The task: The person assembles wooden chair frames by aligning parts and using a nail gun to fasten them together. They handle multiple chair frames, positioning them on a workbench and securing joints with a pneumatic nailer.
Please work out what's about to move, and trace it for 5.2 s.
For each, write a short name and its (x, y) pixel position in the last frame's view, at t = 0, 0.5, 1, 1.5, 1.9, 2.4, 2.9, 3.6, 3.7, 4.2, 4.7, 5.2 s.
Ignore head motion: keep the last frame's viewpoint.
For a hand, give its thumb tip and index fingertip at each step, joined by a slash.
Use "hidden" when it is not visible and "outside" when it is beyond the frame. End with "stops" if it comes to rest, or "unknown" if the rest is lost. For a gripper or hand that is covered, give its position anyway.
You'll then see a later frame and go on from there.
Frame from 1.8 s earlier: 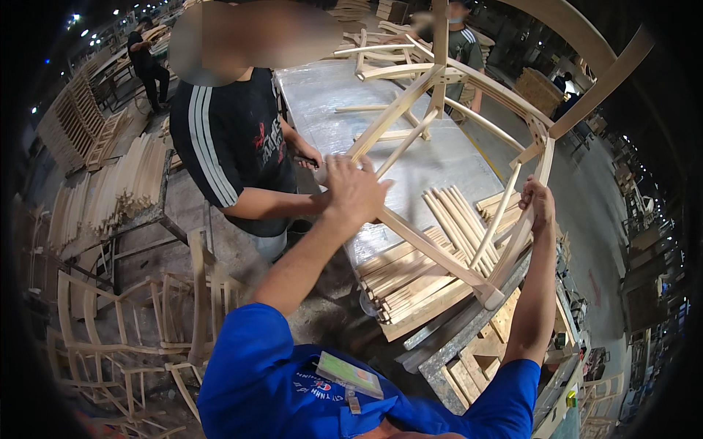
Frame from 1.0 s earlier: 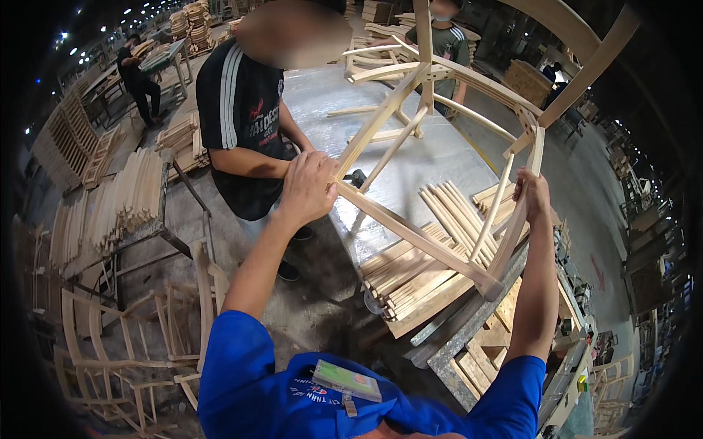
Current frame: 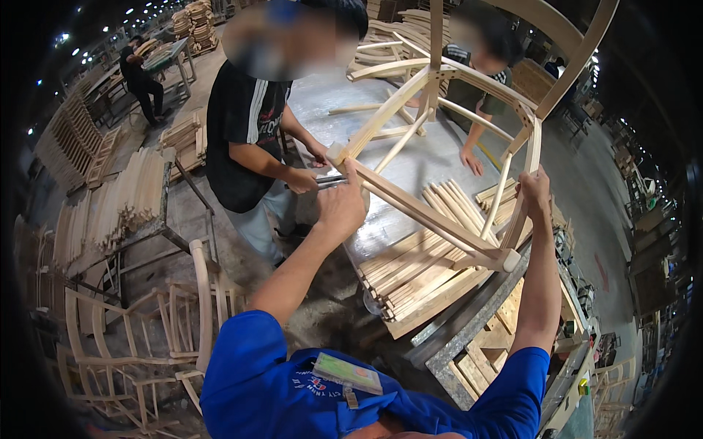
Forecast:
wooden chair frame: (450, 148) (449, 133) (422, 120) (471, 162) (464, 136) stops
wooden chair frame: (154, 404) (154, 404) (154, 404) (154, 404) (154, 404) (154, 404) (154, 404) outside outside (305, 438) outside outside
left hand: (359, 196)/(344, 161) (396, 179)/(400, 167) (401, 144)/(403, 126) (487, 281)/(493, 256) outside (383, 427)/(377, 418) outside outside outside outside (268, 409)/(260, 400) (292, 383)/(282, 373)
right hand: (522, 173)/(523, 164) (514, 164)/(519, 152) (541, 330)/(551, 311) outside outside outside (392, 427)/(391, 420) outside outside (348, 436)/(351, 425) outside outside

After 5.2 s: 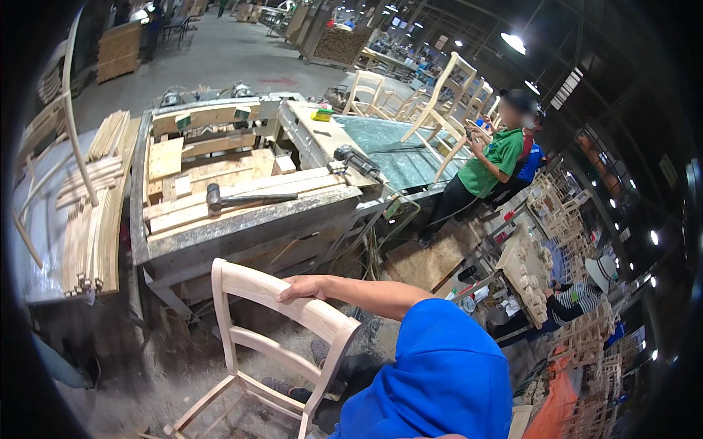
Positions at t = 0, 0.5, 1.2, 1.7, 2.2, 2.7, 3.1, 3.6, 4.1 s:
wooden chair frame: (264, 368) (260, 328) (287, 229) (286, 62) (328, 56) (305, 69) (258, 86) (237, 128) (241, 142)
left hand: (137, 404)/(138, 411) (114, 396)/(121, 399) outside (352, 186)/(351, 206) (192, 68)/(171, 63) (253, 12)/(248, 29) (206, 48)/(204, 62) (198, 78)/(197, 95) (207, 98)/(204, 106)
right hand: (274, 300)/(268, 294) (399, 162)/(326, 181) (589, 43)/(571, 14) (441, 74)/(427, 63) (422, 66)/(424, 60) (380, 30)/(380, 32) (328, 26)/(318, 30) (292, 53)/(287, 63) (280, 79)/(282, 84)

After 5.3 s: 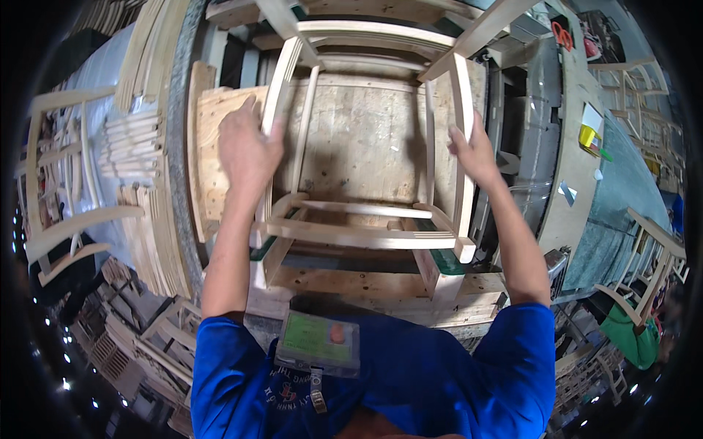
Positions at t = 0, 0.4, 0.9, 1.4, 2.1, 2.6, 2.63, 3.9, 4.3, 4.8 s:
wooden chair frame: (371, 137) (356, 144) (353, 156) (358, 168) (355, 130) (362, 138) (357, 138) (367, 147) stops
left hand: (283, 122)/(255, 105) (260, 168)/(249, 132) (260, 176)/(247, 140) (267, 168)/(253, 136) (270, 143)/(245, 122) (267, 150)/(241, 122) (267, 149)/(240, 123) (267, 152)/(233, 128) stops
right hand: (453, 128)/(462, 109) (446, 171)/(457, 150) (451, 168)/(459, 149) (451, 169)/(457, 162) (460, 163)/(473, 160) (514, 227)/(528, 215) (527, 237)/(541, 227) (449, 152)/(462, 135) stops

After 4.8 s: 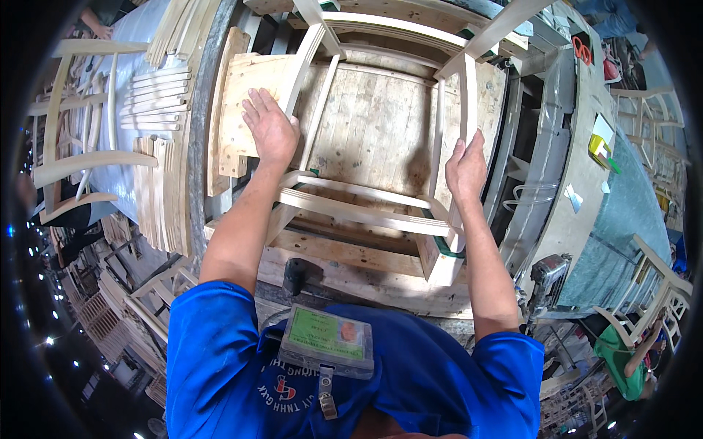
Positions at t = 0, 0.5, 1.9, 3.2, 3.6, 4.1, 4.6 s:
pneumatic nail gun: (548, 279) (548, 279) (592, 285) (458, 203) (463, 185) (450, 112) (450, 83)
left hand: (290, 118)/(260, 90) (293, 116)/(263, 89) (484, 282)/(483, 260) (478, 225)/(506, 236) (482, 210)/(509, 225) (399, 105)/(411, 107) (397, 66)/(411, 74)
right hand: (464, 143)/(476, 129) (465, 141)/(478, 130) (599, 283)/(592, 289) (424, 178)/(440, 203) (428, 160)/(440, 185) (443, 137)/(437, 99) (422, 101)/(431, 70)

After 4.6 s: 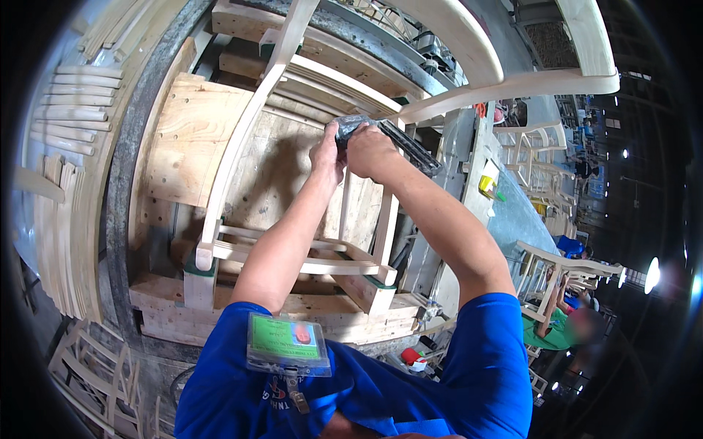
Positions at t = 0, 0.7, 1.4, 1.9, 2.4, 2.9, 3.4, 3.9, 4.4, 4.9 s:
pneumatic nail gun: (379, 140) (380, 140) (327, 84) (324, 84) (311, 232) (266, 239) (271, 239) (327, 243) (288, 240) (267, 235)
left hand: (333, 120)/(341, 128) (337, 124)/(342, 131) (287, 97)/(308, 95) (278, 94)/(302, 92) (290, 237)/(303, 235) (245, 241)/(253, 241) (254, 242)/(265, 241) (312, 246)/(322, 246) (270, 245)/(276, 246) (247, 238)/(258, 242)
right hand: (355, 156)/(364, 128) (362, 162)/(369, 138) (327, 123)/(309, 105) (328, 118)/(306, 102) (330, 196)/(311, 203) (279, 203)/(261, 213) (290, 199)/(267, 213) (345, 209)/(323, 216) (309, 205)/(292, 218) (284, 198)/(271, 209)

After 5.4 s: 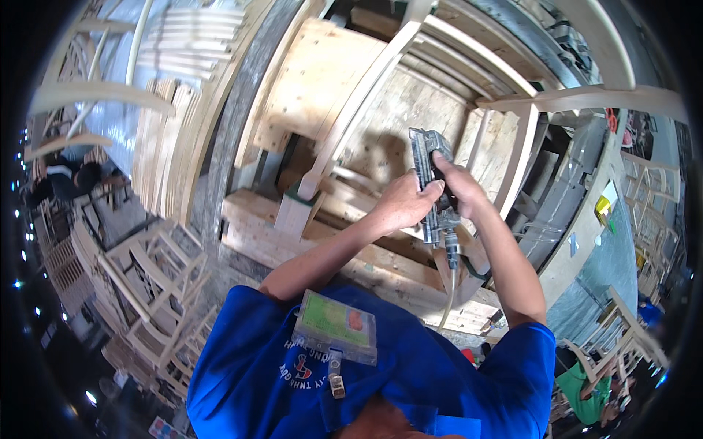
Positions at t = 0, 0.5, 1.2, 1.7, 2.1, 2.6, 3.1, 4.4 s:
pneumatic nail gun: (434, 184) (414, 108) (405, 100) (374, 152) (363, 160) (379, 161) (456, 128) (437, 150)
left hand: (438, 186)/(432, 194) (385, 63)/(374, 39) (384, 63)/(376, 39) (387, 61)/(378, 38) (389, 61)/(380, 38) (384, 63)/(375, 39) (382, 62)/(374, 38) (393, 60)/(386, 36)
right hand: (434, 154)/(426, 172) (405, 99)/(401, 108) (398, 93)/(393, 100) (373, 148)/(385, 133) (361, 157)/(373, 139) (374, 152)/(381, 154) (463, 117)/(443, 121) (430, 146)/(428, 133)

